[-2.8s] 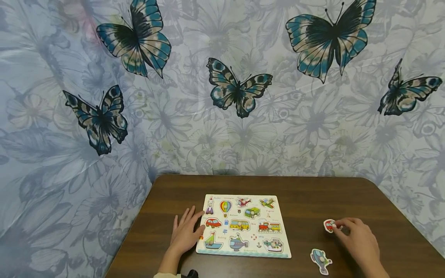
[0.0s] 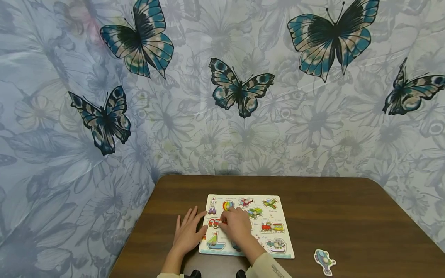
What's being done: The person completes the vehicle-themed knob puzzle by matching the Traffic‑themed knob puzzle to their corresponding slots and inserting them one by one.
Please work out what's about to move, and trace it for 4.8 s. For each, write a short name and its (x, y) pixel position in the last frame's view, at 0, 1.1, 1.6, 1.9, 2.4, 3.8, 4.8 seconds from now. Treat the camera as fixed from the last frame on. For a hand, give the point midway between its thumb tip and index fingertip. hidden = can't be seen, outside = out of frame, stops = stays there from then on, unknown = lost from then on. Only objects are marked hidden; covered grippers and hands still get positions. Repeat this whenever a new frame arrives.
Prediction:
right hand: (221, 226) (215, 225) (216, 226) (216, 226) (220, 224) (284, 239) unknown

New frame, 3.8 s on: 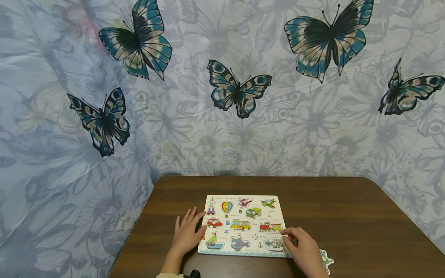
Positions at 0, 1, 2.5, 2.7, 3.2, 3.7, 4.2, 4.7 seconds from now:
blue submarine puzzle piece: (325, 261) hidden (308, 243) (297, 239) (274, 240) (250, 242) (240, 243) (239, 243)

